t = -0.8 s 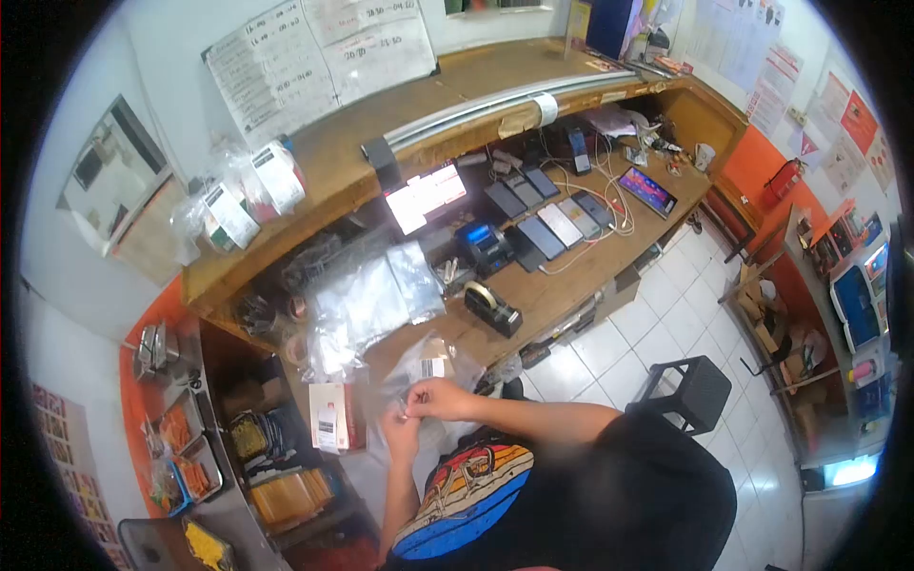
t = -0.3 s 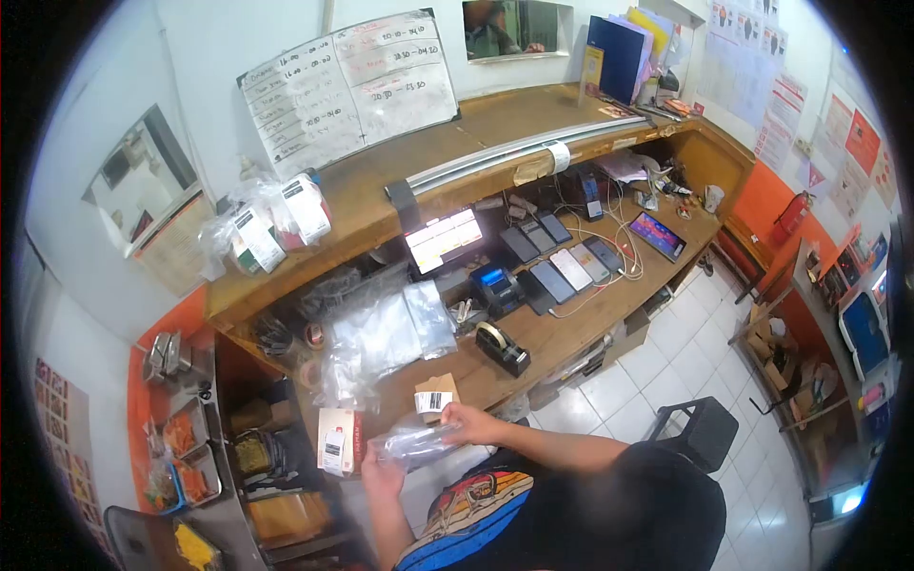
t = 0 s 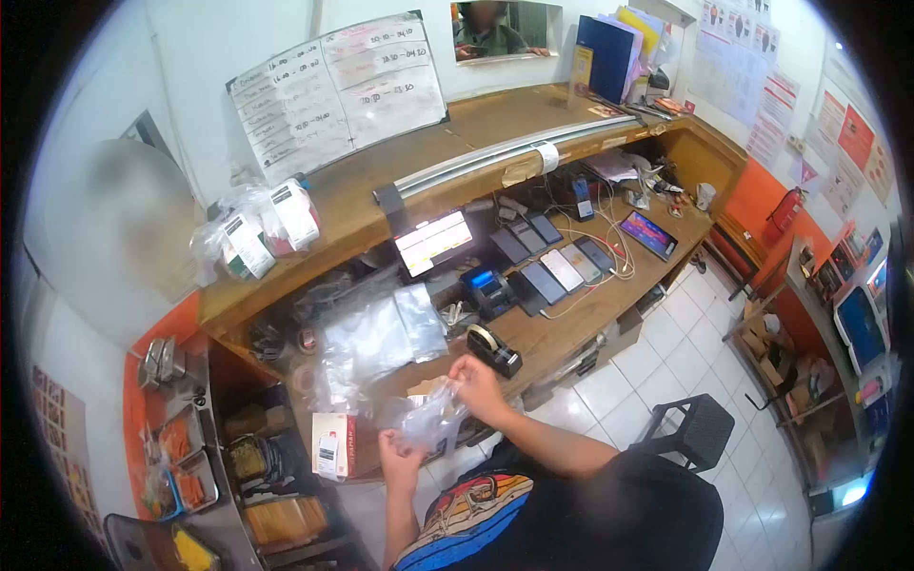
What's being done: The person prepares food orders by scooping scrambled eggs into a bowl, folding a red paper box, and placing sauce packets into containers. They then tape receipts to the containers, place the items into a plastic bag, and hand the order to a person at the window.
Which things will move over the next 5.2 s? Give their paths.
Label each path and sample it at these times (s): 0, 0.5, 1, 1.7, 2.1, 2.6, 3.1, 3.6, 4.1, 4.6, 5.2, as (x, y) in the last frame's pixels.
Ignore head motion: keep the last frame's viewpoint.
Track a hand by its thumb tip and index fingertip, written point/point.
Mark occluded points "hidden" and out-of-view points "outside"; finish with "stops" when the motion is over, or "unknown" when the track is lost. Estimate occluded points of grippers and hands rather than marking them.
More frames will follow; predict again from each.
clear plastic bag: (426, 424) (434, 419) (434, 403) (443, 423) (412, 419) (373, 437) (343, 456) (385, 434) (438, 424) (430, 400) (398, 405)
small brown box with receipt: (426, 391) (426, 391) (426, 391) (426, 391) (426, 391) (426, 391) (422, 405) (455, 385) (414, 386) (421, 409) (420, 400)
left hand: (410, 442)/(399, 441) (397, 425)/(381, 438) (391, 422)/(405, 417) (393, 448)/(392, 462) (366, 458)/(353, 457) (345, 449)/(344, 446) (323, 470)/(323, 468) (379, 443)/(368, 437) (415, 411)/(419, 402) (401, 398)/(404, 395) (366, 410)/(356, 407)
right hand: (445, 386)/(453, 380) (464, 382)/(474, 379) (462, 371)/(465, 369) (488, 368)/(500, 377) (455, 369)/(475, 376) (408, 403)/(411, 381) (441, 426)/(421, 391) (458, 406)/(467, 375) (413, 393)/(416, 370) (433, 428)/(421, 395) (442, 398)/(428, 385)

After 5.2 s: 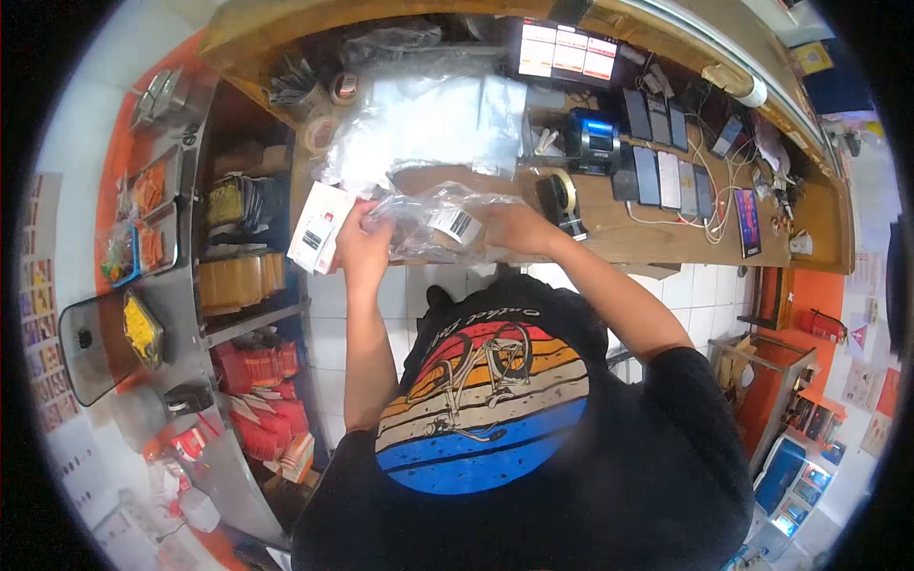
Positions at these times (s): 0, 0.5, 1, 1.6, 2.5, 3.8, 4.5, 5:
clear plastic bag: (433, 226) (448, 224) (449, 225) (458, 229) (459, 235) (503, 220) (499, 193) (470, 224)
bagged red food box with receipt: hidden hidden hidden hidden outside (771, 23) (777, 33) hidden
left hand: (388, 218)/(376, 207) (407, 209)/(392, 208) (410, 212)/(393, 209) (413, 219)/(403, 216) (401, 244)/(394, 243) (449, 226)/(441, 224) (457, 215)/(441, 211) (426, 223)/(405, 225)
right hand: (488, 243)/(478, 215) (480, 253)/(473, 236) (494, 251)/(487, 231) (516, 238)/(520, 237) outside (752, 22)/(794, 56) (543, 194)/(545, 169) (526, 219)/(530, 207)

